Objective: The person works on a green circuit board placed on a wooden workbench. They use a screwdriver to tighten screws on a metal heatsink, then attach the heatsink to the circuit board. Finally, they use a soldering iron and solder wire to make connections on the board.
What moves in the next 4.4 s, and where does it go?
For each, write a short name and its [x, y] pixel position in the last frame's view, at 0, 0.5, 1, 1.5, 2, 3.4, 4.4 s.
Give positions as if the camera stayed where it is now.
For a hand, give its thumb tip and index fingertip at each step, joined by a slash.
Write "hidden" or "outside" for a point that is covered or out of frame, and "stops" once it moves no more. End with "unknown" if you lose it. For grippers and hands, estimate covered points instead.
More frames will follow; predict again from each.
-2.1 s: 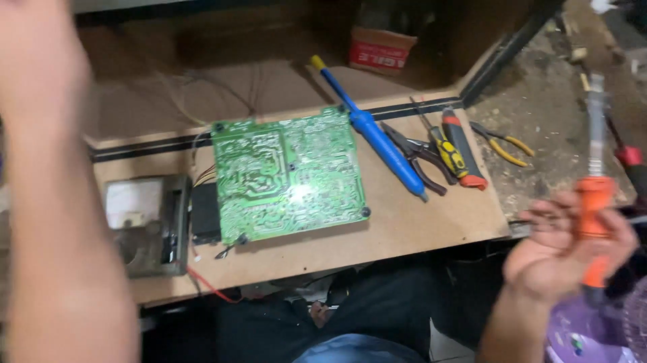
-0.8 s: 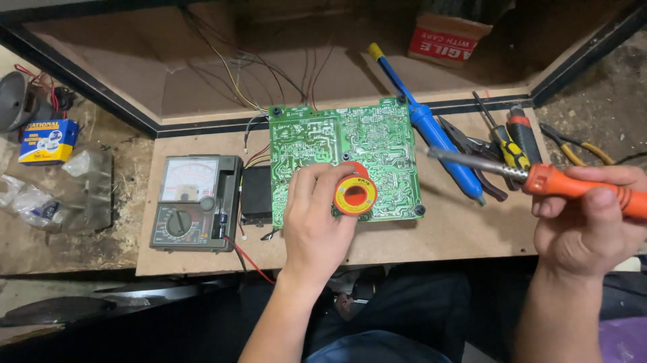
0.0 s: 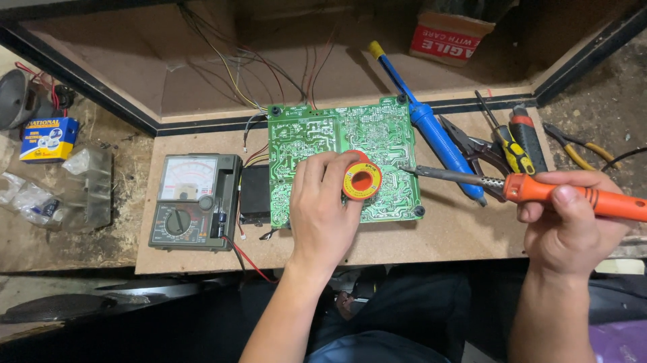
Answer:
orange soldering iron: [528, 189] [519, 201] [516, 210] [518, 211] [518, 222] [527, 220] [527, 223]
orange and yellow solder wire spool: [361, 177] [365, 174] [376, 170] [379, 170] [382, 168] [392, 164] [392, 165]
left hand: [360, 180]/[354, 156] [359, 178]/[356, 152] [372, 171]/[369, 148] [376, 172]/[371, 147] [377, 169]/[374, 144] [388, 167]/[385, 145] [389, 168]/[385, 146]
right hand: [558, 185]/[550, 179] [541, 205]/[545, 187] [530, 214]/[536, 200] [540, 217]/[543, 200] [523, 221]/[526, 205] [541, 224]/[544, 208] [539, 226]/[544, 212]

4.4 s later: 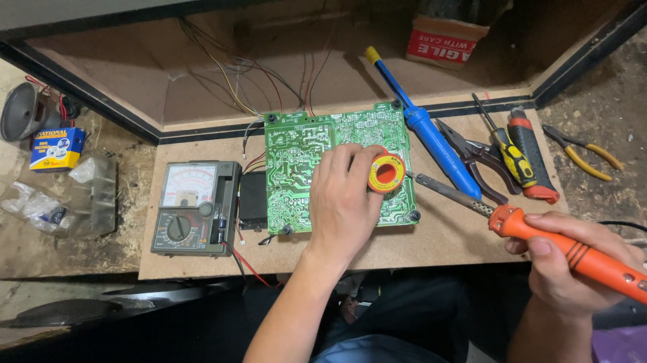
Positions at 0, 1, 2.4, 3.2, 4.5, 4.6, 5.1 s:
orange soldering iron: [521, 227] [521, 216] [519, 235] [496, 235] [485, 232] [473, 205] [466, 240]
orange and yellow solder wire spool: [384, 170] [390, 169] [400, 164] [317, 238] [360, 263] [342, 260] [334, 240]
left hand: [382, 173]/[376, 151] [389, 169]/[382, 148] [391, 166]/[390, 144] [349, 231]/[310, 223] [388, 263]/[356, 247] [371, 259]/[334, 246] [354, 230]/[320, 229]
right hand: [532, 230]/[537, 216] [530, 218]/[537, 201] [512, 238]/[524, 219] [483, 241]/[497, 222] [464, 258]/[481, 247] [450, 241]/[464, 217] [444, 282]/[463, 255]

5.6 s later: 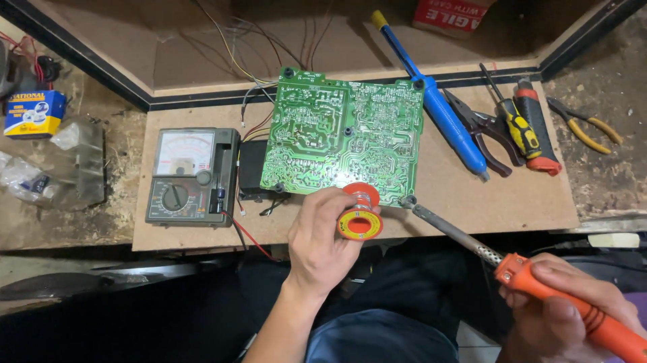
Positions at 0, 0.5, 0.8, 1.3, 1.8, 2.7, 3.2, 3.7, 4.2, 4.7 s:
orange soldering iron: [523, 275] [519, 260] [518, 254] [518, 264] [515, 269] [479, 240] [516, 290] [502, 294] [482, 300] [472, 303]
orange and yellow solder wire spool: [360, 215] [361, 212] [366, 211] [371, 211] [370, 210] [399, 264] [359, 225] [363, 222] [369, 218] [372, 217]
left hand: [378, 210]/[350, 200] [364, 207]/[350, 197] [369, 206]/[356, 197] [372, 206]/[361, 196] [373, 204]/[360, 194] [428, 268]/[398, 242] [363, 219]/[349, 208] [368, 217]/[352, 206] [374, 214]/[360, 201] [377, 212]/[363, 200]
right hand: [560, 286]/[544, 269] [549, 271]/[539, 248] [555, 252]/[544, 232] [540, 270]/[536, 247] [536, 275]/[533, 251] [459, 251]/[470, 253] [541, 312]/[535, 278] [521, 304]/[514, 282] [488, 328]/[493, 302] [471, 333]/[477, 311]

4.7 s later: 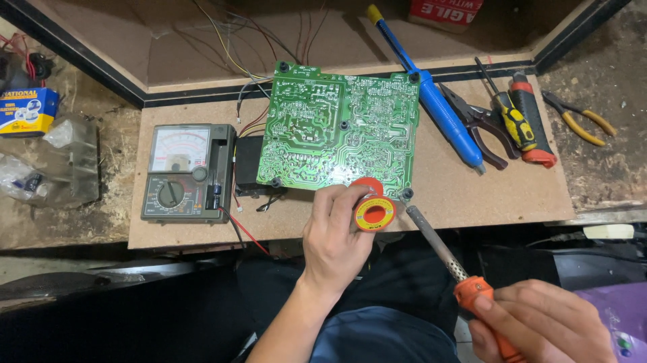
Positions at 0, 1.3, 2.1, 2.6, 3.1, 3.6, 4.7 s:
orange soldering iron: [472, 290] [510, 267] [506, 268] [509, 274] [459, 254] [476, 246] [510, 283]
orange and yellow solder wire spool: [372, 208] [384, 203] [357, 207] [357, 208] [403, 256] [428, 274] [366, 231]
left hand: [377, 203]/[363, 190] [372, 199]/[372, 185] [364, 201]/[347, 189] [363, 205]/[348, 190] [433, 262]/[415, 242] [443, 293]/[438, 253] [377, 223]/[361, 213]
right hand: [471, 320]/[477, 298] [494, 276]/[495, 237] [499, 282]/[504, 247] [508, 294]/[513, 256] [447, 274]/[448, 266] [464, 265]/[473, 260] [539, 297]/[531, 273]

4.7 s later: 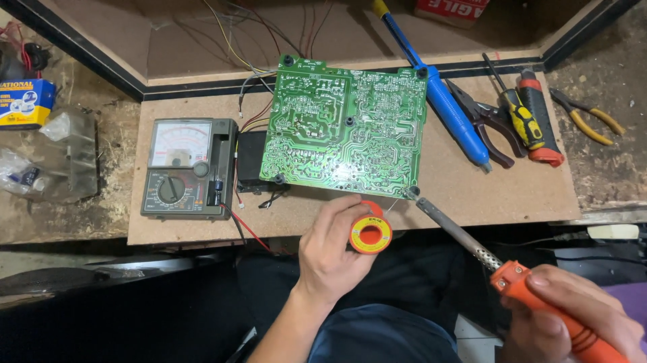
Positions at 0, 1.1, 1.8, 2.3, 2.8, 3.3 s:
orange soldering iron: [518, 283] [508, 284] [503, 285] [503, 282] [519, 267] [519, 270]
right hand: [548, 299]/[539, 273] [537, 295]/[528, 275] [520, 304]/[517, 276] [516, 301]/[510, 271] [518, 269]/[526, 244] [520, 274]/[524, 249]

